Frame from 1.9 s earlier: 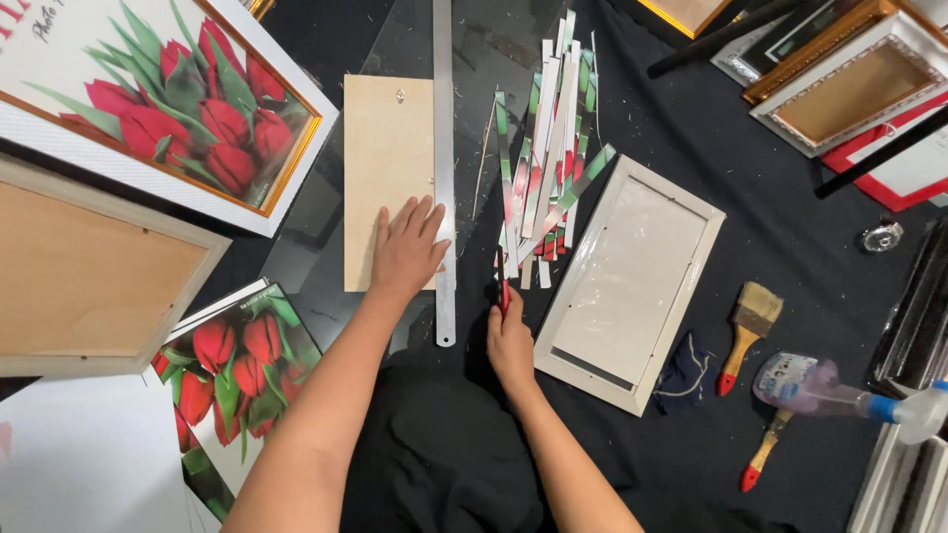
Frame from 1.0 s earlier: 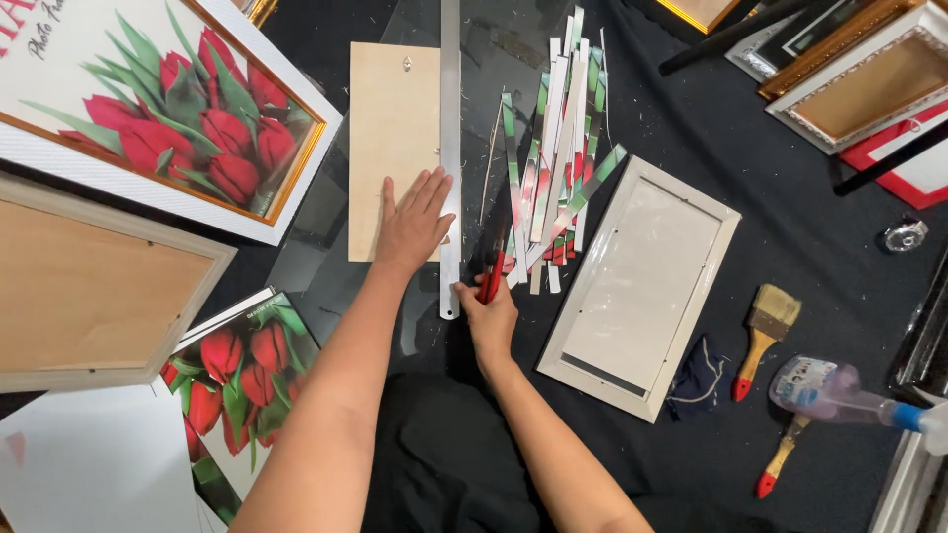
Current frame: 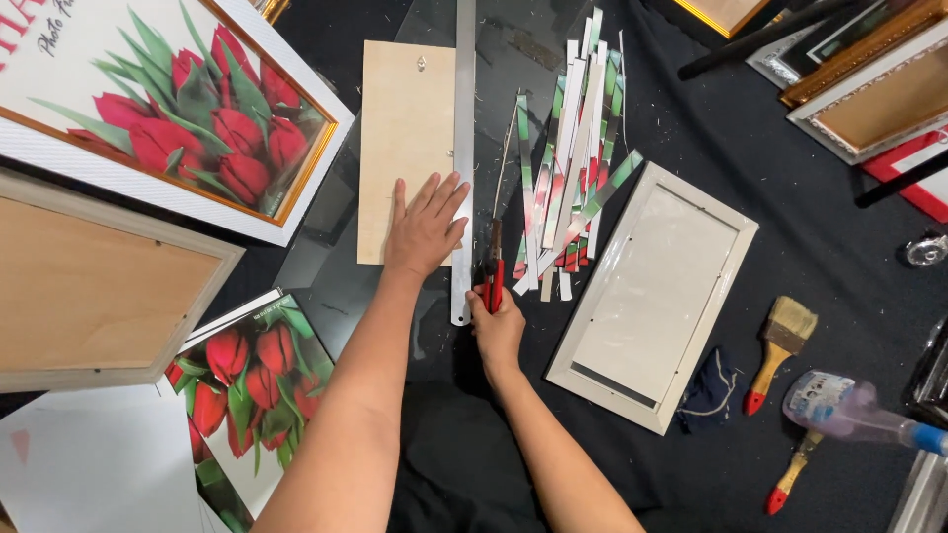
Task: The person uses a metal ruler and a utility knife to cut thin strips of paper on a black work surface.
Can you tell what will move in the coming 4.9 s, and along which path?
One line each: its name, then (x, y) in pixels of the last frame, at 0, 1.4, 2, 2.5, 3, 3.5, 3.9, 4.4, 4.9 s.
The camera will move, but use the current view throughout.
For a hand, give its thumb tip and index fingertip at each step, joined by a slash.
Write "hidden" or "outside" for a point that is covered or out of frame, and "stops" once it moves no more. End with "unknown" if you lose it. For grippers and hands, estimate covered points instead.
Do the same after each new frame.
red utility knife: (495, 281) (492, 279) (492, 280) (491, 198) (479, 221) (530, 262) (500, 280) (502, 280) (497, 212)
left hand: (467, 218)/(469, 185) (464, 216)/(469, 184) (464, 217)/(470, 184) (464, 216)/(469, 184) (462, 219)/(469, 185) (466, 241)/(468, 189) (464, 255)/(467, 188) (465, 256)/(467, 187) (456, 258)/(468, 187)
right hand: (469, 294)/(476, 295) (466, 294)/(472, 294) (466, 295)/(472, 295) (486, 212)/(497, 200) (474, 240)/(484, 224) (521, 269)/(525, 258) (464, 295)/(498, 273) (468, 293)/(498, 273) (489, 220)/(495, 213)

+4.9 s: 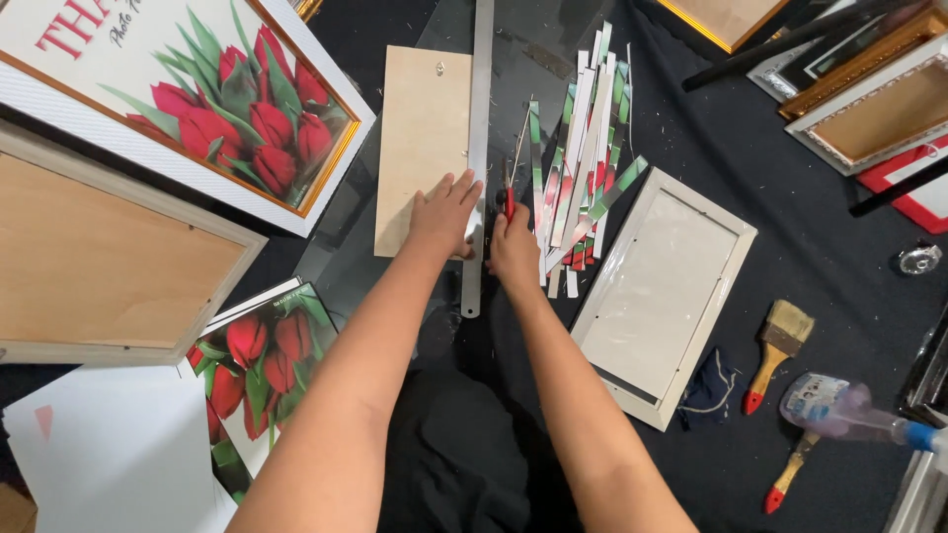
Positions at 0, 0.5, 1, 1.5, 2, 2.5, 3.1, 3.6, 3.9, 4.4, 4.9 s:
red utility knife: (508, 209) (488, 203) (488, 234) (488, 248) (487, 261) (487, 294) (514, 243) (491, 200) (488, 232) (488, 274) (487, 298)
left hand: (467, 253)/(480, 186) (446, 233)/(480, 185) (459, 249)/(479, 185) (459, 252)/(479, 185) (461, 252)/(478, 185) (465, 256)/(478, 185) (463, 252)/(478, 185) (448, 239)/(480, 185) (457, 249)/(480, 184) (464, 255)/(477, 185) (465, 255)/(478, 185)
right hand: (500, 216)/(506, 210) (482, 219)/(488, 219) (479, 252)/(484, 251) (486, 263)/(485, 268) (485, 279)/(485, 282) (484, 312)/(484, 314) (503, 254)/(506, 257) (484, 213)/(490, 216) (479, 248)/(485, 251) (485, 292)/(485, 298) (483, 318)/(485, 319)

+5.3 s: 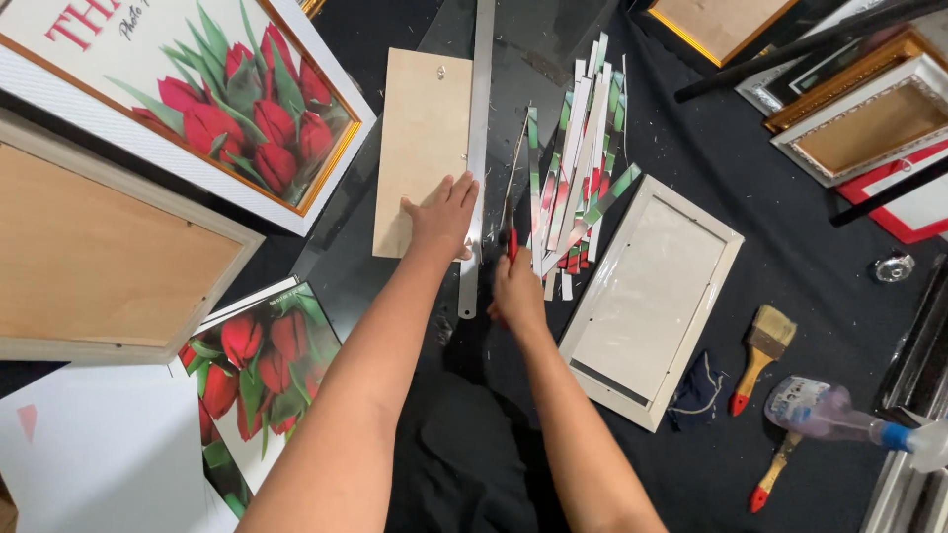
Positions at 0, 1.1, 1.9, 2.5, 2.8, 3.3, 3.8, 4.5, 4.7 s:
red utility knife: (512, 247) (486, 276) (498, 204) (486, 257) (484, 285) (506, 221) (489, 224) (488, 314) (508, 274)
right hand: (501, 258)/(501, 263) (483, 296)/(482, 298) (490, 218)/(493, 225) (482, 273)/(483, 278) (477, 307)/(480, 309) (494, 233)/(497, 240) (482, 239)/(487, 242) (483, 334)/(489, 334) (498, 291)/(501, 294)

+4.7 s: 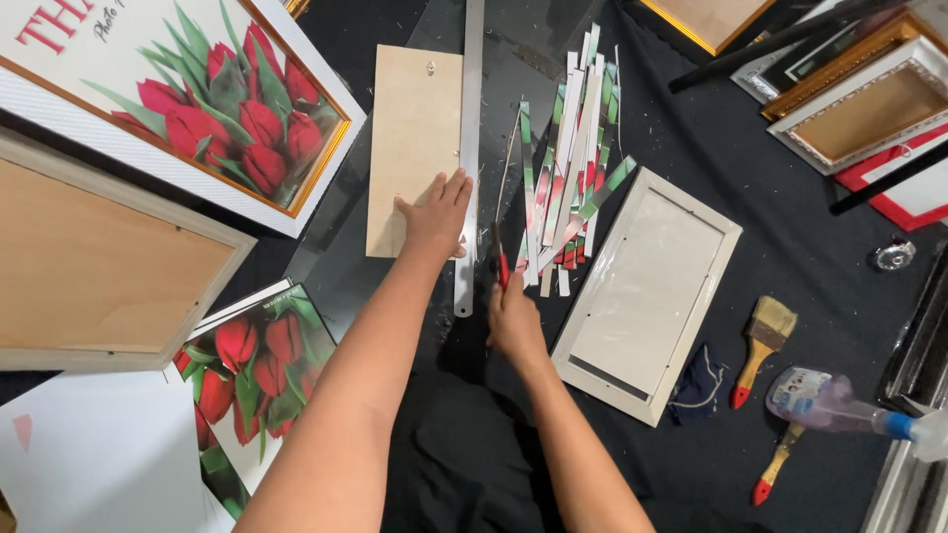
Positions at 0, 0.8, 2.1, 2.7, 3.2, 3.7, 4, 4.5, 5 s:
red utility knife: (504, 271) (480, 255) (483, 215) (487, 308) (492, 193) (481, 233) (481, 285) (494, 249) (486, 273)
left hand: (460, 250)/(471, 183) (455, 250)/(470, 184) (440, 248)/(470, 184) (459, 254)/(471, 183) (458, 253)/(470, 183) (451, 250)/(469, 185) (457, 254)/(469, 184) stops
right hand: (493, 288)/(496, 292) (478, 274)/(479, 277) (478, 227)/(483, 232) (482, 327)/(486, 329) (478, 207)/(485, 213) (471, 252)/(477, 254) (476, 307)/(477, 310) (484, 261)/(489, 268) (477, 286)/(480, 292)

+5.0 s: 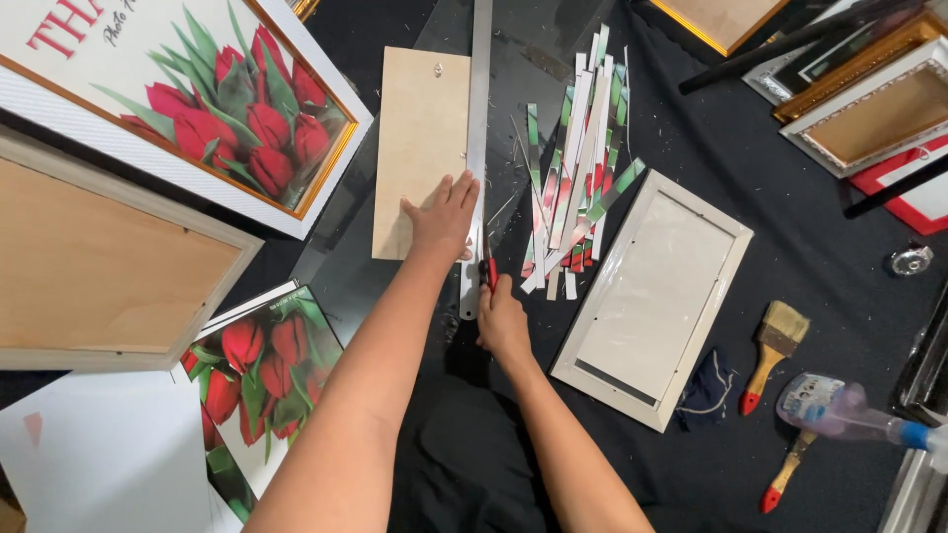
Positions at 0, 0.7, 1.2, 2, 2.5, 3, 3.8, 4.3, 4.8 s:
red utility knife: (492, 275) (491, 205) (487, 266) (503, 220) (488, 227) (491, 312) (510, 268) (491, 202) (490, 290)
left hand: (466, 253)/(477, 186) (454, 249)/(476, 185) (462, 255)/(478, 185) (460, 256)/(476, 188) (457, 250)/(475, 187) (464, 256)/(476, 185) (465, 255)/(477, 186) (450, 242)/(476, 185) (463, 255)/(476, 187)
right hand: (483, 288)/(486, 294) (485, 216)/(493, 220) (484, 281)/(485, 287) (484, 231)/(491, 244) (477, 243)/(483, 248) (489, 330)/(492, 335) (500, 282)/(500, 287) (484, 214)/(491, 219) (483, 307)/(486, 312)

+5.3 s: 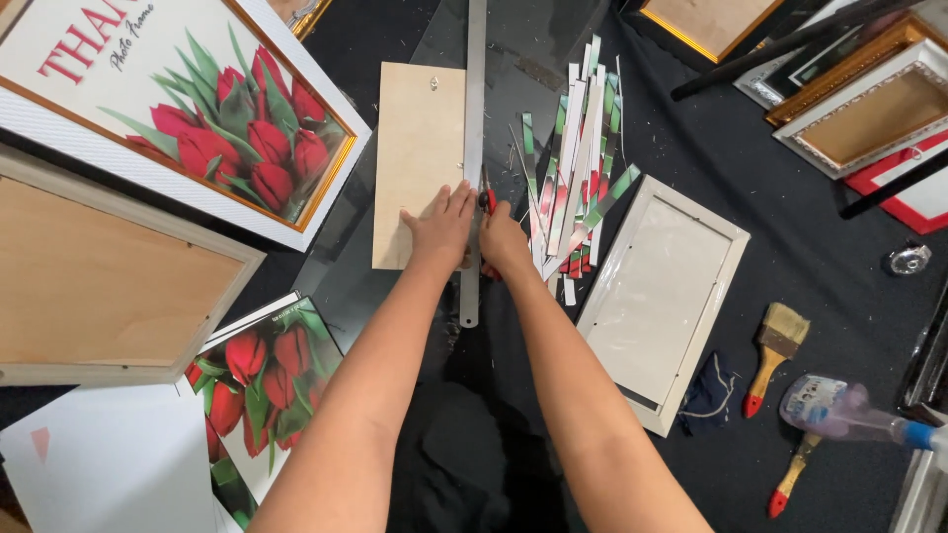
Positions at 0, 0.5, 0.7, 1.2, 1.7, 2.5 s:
red utility knife: (490, 204) (492, 309) (493, 281) (496, 196) (498, 309) (547, 309)
left hand: (449, 260)/(474, 196) (462, 261)/(474, 195) (465, 263)/(476, 195) (458, 263)/(475, 197) (463, 265)/(475, 195) (422, 233)/(372, 206)
right hand: (482, 217)/(489, 222) (487, 324)/(491, 331) (488, 295)/(491, 302) (480, 206)/(489, 215) (494, 327)/(499, 330) (477, 293)/(503, 268)

